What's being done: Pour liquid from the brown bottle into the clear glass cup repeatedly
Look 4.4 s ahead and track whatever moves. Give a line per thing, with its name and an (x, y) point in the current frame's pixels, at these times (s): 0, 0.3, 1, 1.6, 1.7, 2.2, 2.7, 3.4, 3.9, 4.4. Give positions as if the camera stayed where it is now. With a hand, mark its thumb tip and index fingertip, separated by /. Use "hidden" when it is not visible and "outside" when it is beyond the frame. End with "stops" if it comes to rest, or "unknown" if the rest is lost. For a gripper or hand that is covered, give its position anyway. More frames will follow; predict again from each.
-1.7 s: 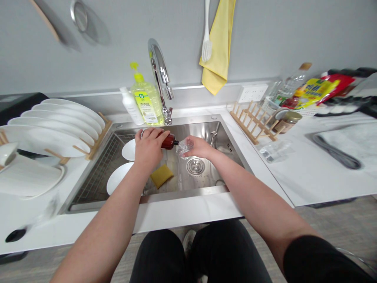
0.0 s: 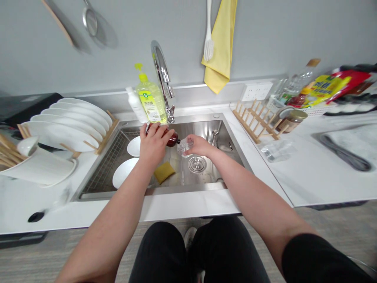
brown bottle with white label: (164, 136) (164, 136) (164, 132) (163, 128) (162, 127) (163, 124) (162, 123) (164, 122) (165, 120) (167, 119)
left hand: (166, 141)/(176, 131) (165, 140)/(175, 131) (165, 138)/(174, 128) (164, 134)/(174, 126) (164, 134)/(175, 125) (165, 131)/(176, 124) (168, 130)/(177, 125) (170, 129)/(179, 125) (173, 127)/(181, 123) (174, 126)/(183, 125)
right hand: (183, 154)/(186, 144) (183, 154)/(186, 143) (182, 152)/(185, 141) (181, 151)/(184, 139) (181, 151)/(184, 139) (180, 150)/(183, 137) stops

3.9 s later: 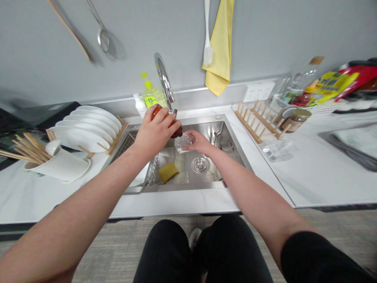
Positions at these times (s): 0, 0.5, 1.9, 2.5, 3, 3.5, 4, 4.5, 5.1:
brown bottle with white label: (167, 123) (168, 121) (170, 120) (170, 119) (161, 131) (159, 140) (151, 170) (137, 208) (144, 204)
clear square glass container: (183, 142) (183, 142) (184, 141) (183, 141) (183, 143) (184, 143) (196, 155) (214, 207) (207, 205)
left hand: (174, 128)/(181, 125) (175, 128)/(183, 126) (176, 126)/(186, 129) (178, 125)/(186, 125) (161, 141)/(171, 124) (166, 149)/(157, 131) (162, 174)/(149, 159) (145, 216)/(141, 187) (154, 220)/(140, 181)
right hand: (181, 149)/(184, 136) (181, 150)/(184, 136) (181, 149)/(184, 136) (181, 149)/(184, 135) (180, 151)/(183, 138) (182, 152)/(184, 138) (192, 167)/(197, 147) (212, 228)/(215, 197) (203, 226)/(207, 196)

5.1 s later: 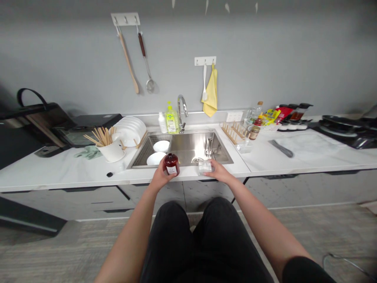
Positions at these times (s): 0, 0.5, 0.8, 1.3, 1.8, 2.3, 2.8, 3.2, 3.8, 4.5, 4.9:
clear square glass container: (205, 167) (204, 166) (204, 166) (205, 166) (207, 190) (206, 201) (205, 217) stops
translucent pump top with tube: (123, 167) (123, 167) (123, 167) (123, 168) (175, 189) (190, 196) (201, 216) (201, 217) (200, 211) stops
left hand: (177, 174)/(168, 156) (148, 167)/(144, 163) (128, 166)/(118, 164) (128, 166)/(121, 167) (174, 189)/(173, 187) (190, 195)/(191, 193) (198, 216)/(208, 213) (199, 219)/(211, 211) (201, 215)/(201, 201) (201, 210)/(195, 200) (203, 213)/(198, 203)
right hand: (203, 175)/(205, 164) (204, 172)/(204, 163) (204, 172)/(205, 162) (203, 173)/(205, 163) (204, 199)/(208, 181) (202, 211)/(205, 189) (198, 226)/(201, 206) (198, 225)/(200, 206) (201, 223)/(202, 203) stops

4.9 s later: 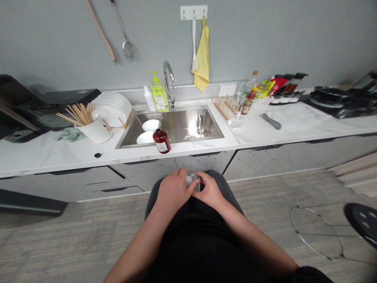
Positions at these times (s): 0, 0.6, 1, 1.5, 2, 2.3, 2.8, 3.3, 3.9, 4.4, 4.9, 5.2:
clear square glass container: (193, 183) (194, 183) (194, 184) (222, 149) (239, 127) (237, 124) stops
translucent pump top with tube: (190, 181) (191, 182) (192, 183) (224, 145) (243, 123) (241, 119) stops
black bottle cap: (98, 155) (98, 155) (98, 155) (98, 155) (98, 155) (98, 155) (98, 155) (98, 155) (98, 155) (135, 134) (161, 129) (160, 132)
left hand: (193, 181)/(188, 174) (195, 185)/(191, 181) (191, 185)/(194, 184) (152, 158)/(151, 157) (134, 143)/(129, 140) (136, 143)/(131, 140) (136, 144)/(132, 141) (134, 144)/(130, 140) (105, 154)/(97, 153) (140, 135)/(134, 131) (162, 131)/(159, 130) (164, 131)/(163, 130)
right hand: (193, 191)/(192, 175) (194, 190)/(191, 176) (190, 194)/(191, 176) (219, 155)/(225, 145) (235, 130)/(248, 128) (234, 128)/(246, 127) (234, 127)/(247, 126) (236, 126)/(247, 122) (186, 140)/(187, 140) (167, 151)/(172, 126) (162, 149)/(163, 135) (163, 149)/(163, 136)

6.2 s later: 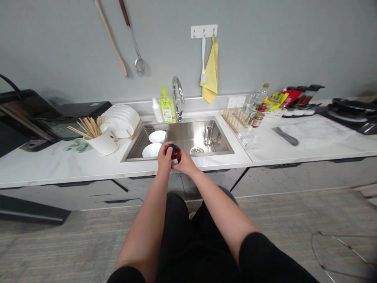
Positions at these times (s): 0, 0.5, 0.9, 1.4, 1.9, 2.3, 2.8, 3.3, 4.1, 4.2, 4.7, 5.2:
brown bottle with white label: (175, 155) (176, 155) (176, 155) (176, 155) (183, 154) (256, 151) (271, 146) (271, 145) (271, 145) (271, 145) (276, 146) (208, 154)
black bottle cap: (171, 147) (170, 147) (173, 147) (171, 148) (183, 144) (266, 143) (279, 137) (279, 135) (279, 135) (279, 135) (288, 136) (210, 144)
left hand: (171, 146)/(172, 144) (174, 144)/(177, 146) (171, 144)/(176, 145) (176, 146)/(174, 144) (160, 146)/(165, 143) (170, 150)/(170, 148) (169, 150)/(169, 151) (170, 151)/(169, 150) (166, 154)/(169, 150) (166, 154)/(169, 150) (168, 151)/(169, 151) (169, 151)/(169, 152)
right hand: (170, 165)/(172, 151) (171, 165)/(173, 149) (171, 164)/(173, 150) (170, 165)/(174, 152) (177, 162)/(182, 146) (246, 155)/(260, 146) (261, 149)/(276, 143) (235, 154)/(234, 151) (240, 148)/(246, 159) (265, 149)/(267, 158) (266, 149)/(286, 144) (205, 161)/(210, 145)

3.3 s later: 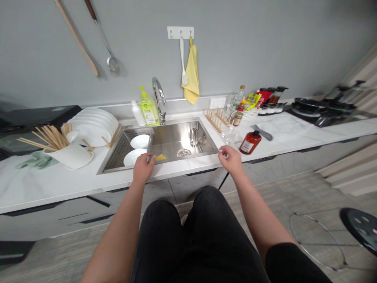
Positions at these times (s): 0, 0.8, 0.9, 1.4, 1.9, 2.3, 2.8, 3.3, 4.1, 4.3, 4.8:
brown bottle with white label: (250, 143) (250, 143) (250, 143) (255, 143) (194, 156) (192, 156) (185, 160) stops
black bottle cap: (256, 133) (256, 133) (256, 133) (264, 133) (195, 146) (192, 147) (182, 149) stops
left hand: (155, 156)/(153, 155) (150, 160)/(153, 156) (150, 160)/(153, 156) (152, 157)/(154, 157) (153, 156)/(154, 157) (155, 157)/(153, 156) (180, 146)/(183, 144) (186, 148)/(181, 148) (183, 147)/(179, 143) stops
right hand: (220, 153)/(219, 151) (224, 148)/(231, 158) (246, 147)/(248, 155) (247, 146)/(263, 141) (192, 164)/(195, 147) (190, 166)/(192, 149) (180, 169)/(180, 151) stops

